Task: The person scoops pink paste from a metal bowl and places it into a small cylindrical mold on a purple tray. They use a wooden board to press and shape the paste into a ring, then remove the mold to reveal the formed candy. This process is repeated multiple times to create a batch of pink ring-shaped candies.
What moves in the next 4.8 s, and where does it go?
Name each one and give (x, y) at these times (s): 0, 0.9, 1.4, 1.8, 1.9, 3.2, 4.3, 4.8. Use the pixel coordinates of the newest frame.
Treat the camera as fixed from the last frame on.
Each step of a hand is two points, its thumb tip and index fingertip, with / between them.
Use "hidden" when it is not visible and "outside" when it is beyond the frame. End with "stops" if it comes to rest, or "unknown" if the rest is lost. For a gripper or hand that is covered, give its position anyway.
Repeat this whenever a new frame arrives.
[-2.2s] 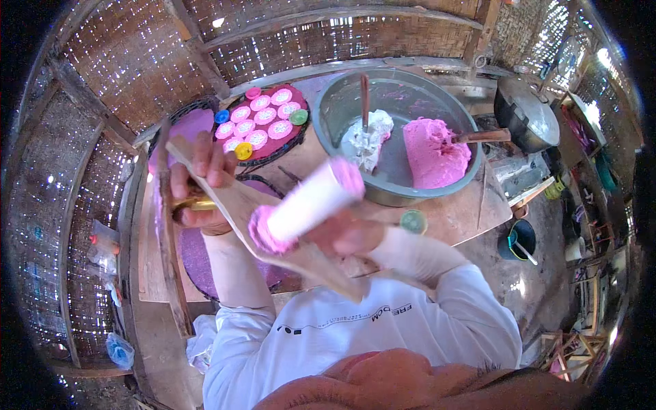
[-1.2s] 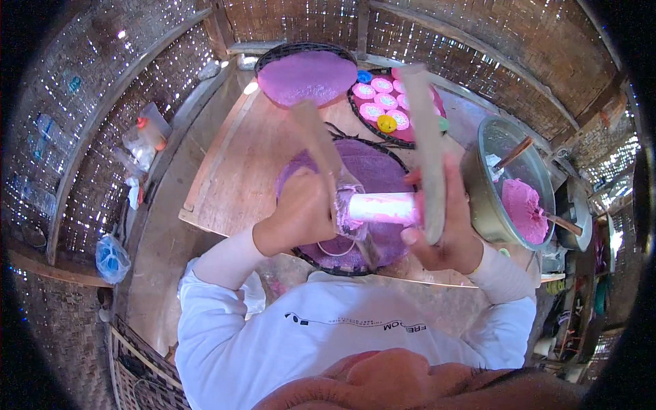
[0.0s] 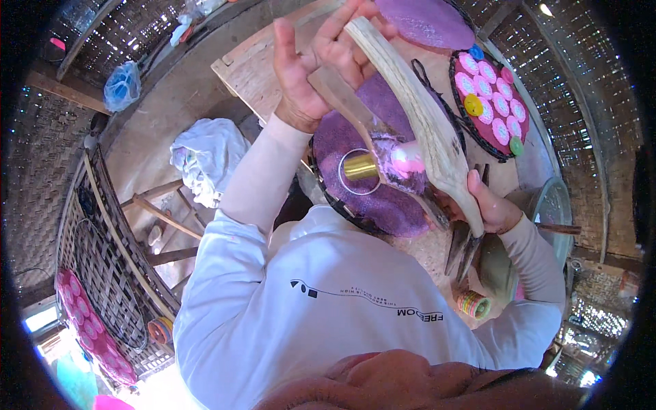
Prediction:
wooden press handle with white plunger: (430, 143) (389, 148) (402, 149) (371, 148) (375, 153) (310, 76) (389, 60) (365, 95)
wooden press holder with brass cylinder: (381, 159) (360, 162) (375, 161) (345, 157) (350, 165) (303, 113) (351, 82) (341, 111)
white ring mold: (360, 172) (360, 172) (360, 172) (360, 172) (360, 172) (360, 172) (342, 124) (342, 124)
left hand: (267, 24)/outside (293, 68)/(317, 69) (316, 70)/(335, 74) (280, 70)/(302, 73) (286, 78)/(305, 82) (325, 109)/(315, 86) (278, 23)/outside (255, 30)/(274, 44)
right hand: (467, 170)/(426, 180) (428, 170)/(404, 184) (438, 171)/(429, 192) (408, 173)/(410, 199) (412, 175)/(417, 206) (359, 200)/(371, 153) (434, 107)/(404, 128) (398, 105)/(393, 141)

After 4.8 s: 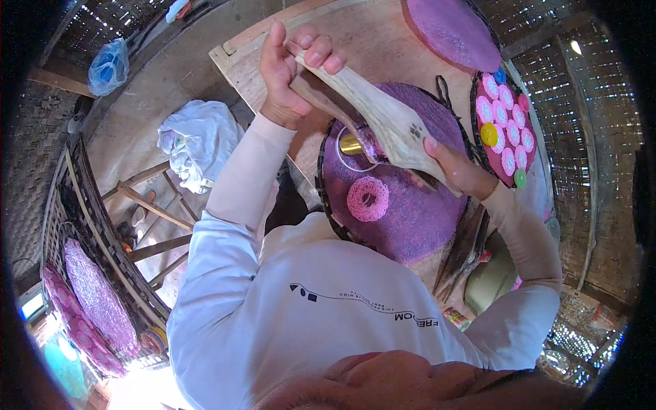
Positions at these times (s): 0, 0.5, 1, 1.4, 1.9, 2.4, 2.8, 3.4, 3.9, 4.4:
wooden press handle with white plunger: (395, 128) (398, 130) (367, 121) (407, 122) (328, 58) (305, 52) (444, 69) (414, 89) (417, 97) (399, 80)
wooden press holder with brass cylinder: (364, 141) (375, 153) (346, 138) (378, 136) (315, 96) (298, 84) (405, 75) (396, 104) (401, 119) (384, 94)
white ring mold: (359, 150) (359, 150) (359, 150) (359, 150) (361, 148) (387, 116) stops
left hand: (272, 25)/(295, 49) (293, 42)/(303, 66) (261, 33)/(269, 59) (263, 31)/(341, 15) (352, 94)/(339, 64) (322, 81)/(315, 61) (418, 94)/(417, 67) outside/(353, 13) (357, 15)/(351, 32) outside/(323, 18)
right hand: (424, 139)/(409, 172) (430, 140)/(421, 178) (400, 137)/(416, 174) (439, 145)/(437, 178) (364, 161)/(373, 123) (380, 135)/(403, 86) (478, 125)/(438, 126) (442, 106)/(429, 132) (444, 114)/(442, 149) (422, 103)/(432, 123)

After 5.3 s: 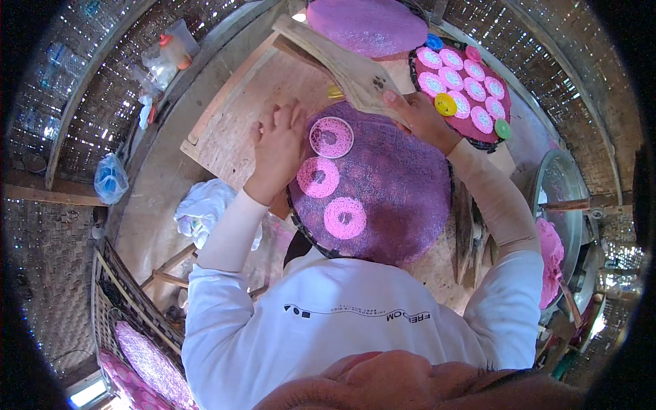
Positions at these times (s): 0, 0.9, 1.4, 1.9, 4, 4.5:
wooden press handle with white plunger: (357, 78) (213, 125) (345, 191) (487, 294) (450, 150) (466, 147)
wooden press holder with brass cylinder: (338, 92) (222, 148) (272, 168) (388, 224) (417, 236) (433, 214)
wooden-handled pink paste spatula: (570, 302) (570, 302) (570, 302) (570, 302) (569, 225) (554, 269)
left hand: (307, 134)/(306, 112) (241, 133)/(232, 124) (387, 176)/(395, 139) (375, 244)/(404, 214) (438, 171)/(425, 145) (456, 168)/(461, 153)
right hand: (383, 97)/(396, 128) (339, 125)/(331, 114) (455, 49)/(420, 55) (468, 298)/(503, 277) (548, 223)/(549, 222) (531, 261)/(532, 262)

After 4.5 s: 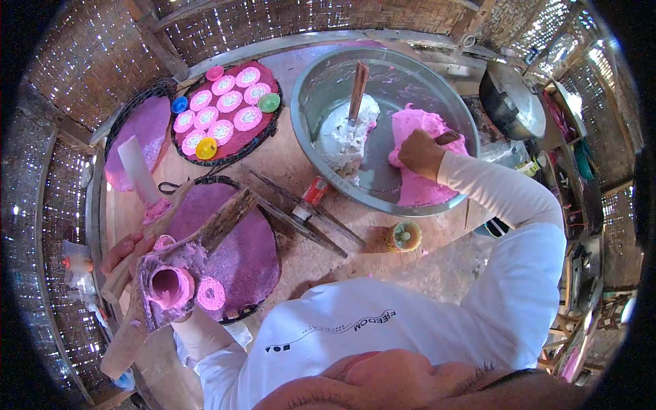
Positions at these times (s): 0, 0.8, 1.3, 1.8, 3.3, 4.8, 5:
wooden press handle with white plunger: (152, 228) (200, 154) (180, 156) (149, 178) (205, 252) (142, 301) (125, 245)
wooden press holder with brass cylinder: (170, 285) (244, 197) (223, 209) (176, 202) (110, 285) (173, 297) (137, 266)
wooden-handled pink paste spatula: (439, 141) (364, 251) (235, 314) (181, 286) (484, 167) (469, 193) (469, 193)
left hand: (162, 243)/(147, 240) (246, 201)/(236, 169) (236, 198)/(217, 176) (134, 191)/(154, 166) (146, 278)/(119, 245) (186, 300)/(175, 286) (156, 277)/(147, 256)
right hand: (410, 160)/(415, 159) (416, 218)/(407, 200) (305, 263)/(286, 239) (269, 242)/(270, 221) (457, 139)/(458, 143) (164, 330)/(127, 274) (144, 284)/(159, 266)

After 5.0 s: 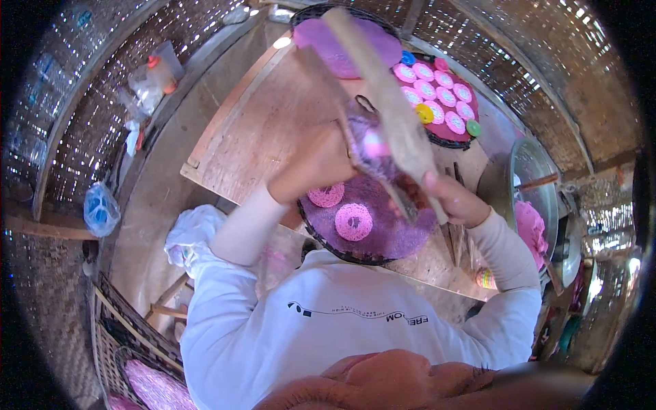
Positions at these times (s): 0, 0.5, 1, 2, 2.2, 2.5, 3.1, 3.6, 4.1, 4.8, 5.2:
wooden press handle with white plunger: (400, 123) (357, 104) (337, 121) (314, 86) (243, 113) (229, 129) (229, 130) (229, 125) (251, 114) (403, 150) (376, 153)
wooden press holder with brass cylinder: (364, 143) (335, 128) (320, 136) (294, 115) (248, 146) (239, 156) (239, 156) (234, 151) (257, 144) (377, 169) (359, 171)
white ring mold: (331, 152) (331, 152) (331, 152) (331, 152) (328, 155) (329, 156) (331, 154) (332, 154) (361, 176) stops
left hand: (370, 171)/(370, 145) (256, 51)/(281, 47) (259, 75)/(268, 84) (324, 117)/(312, 93) (271, 133)/(256, 121) (257, 151)/(243, 138) (259, 154)/(244, 140) (257, 155)/(245, 141) (280, 149)/(269, 133) (272, 91)/(322, 69) (294, 101)/(303, 113)
right hand: (423, 178)/(392, 168) (392, 115)/(380, 146) (368, 130)/(374, 160) (355, 130)/(348, 117) (327, 151)/(322, 134) (332, 152)/(325, 142) (343, 168)/(331, 126) (346, 173)/(333, 126) (372, 195)/(374, 147) (430, 176)/(409, 188) (403, 164)/(404, 189)

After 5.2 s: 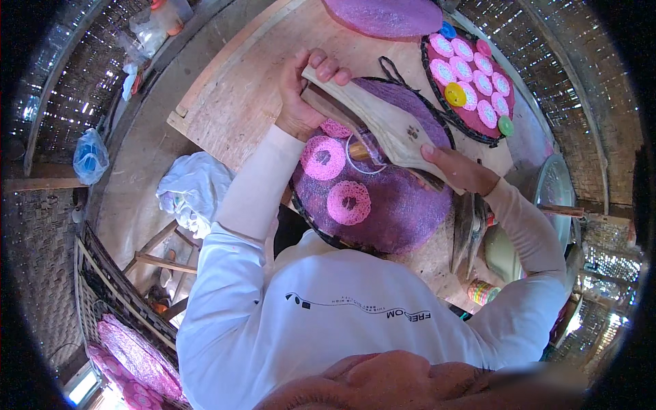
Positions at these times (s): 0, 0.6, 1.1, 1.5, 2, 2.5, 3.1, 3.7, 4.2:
wooden press handle with white plunger: (392, 128) (402, 132) (371, 124) (406, 124) (330, 80) (262, 96) (260, 98) (201, 118) (167, 116)
wooden press holder with brass cylinder: (366, 146) (378, 154) (350, 140) (375, 127) (315, 113) (262, 125) (263, 132) (216, 151) (181, 145)
white ring mold: (367, 153) (367, 153) (367, 153) (367, 153) (366, 150) (365, 151) (383, 187) stops
round purple mesh tray: (372, 167) (372, 167) (372, 167) (372, 167) (372, 167) (372, 167) (372, 167) (363, 157) (375, 159)
left hand: (298, 48)/(307, 64) (313, 59)/(318, 77) (285, 50)/(283, 73) (291, 46)/(344, 46) (346, 117)/(331, 88) (287, 124)/(272, 99) (289, 129)/(277, 106) (240, 124)/(218, 106) (194, 122)/(184, 112)
right hand: (421, 148)/(417, 176) (431, 153)/(438, 182) (401, 148)/(423, 173) (438, 153)/(450, 182) (380, 172)/(380, 131) (373, 178)/(376, 116) (389, 214)/(407, 164) (435, 126)/(447, 117) (458, 118)/(449, 118)

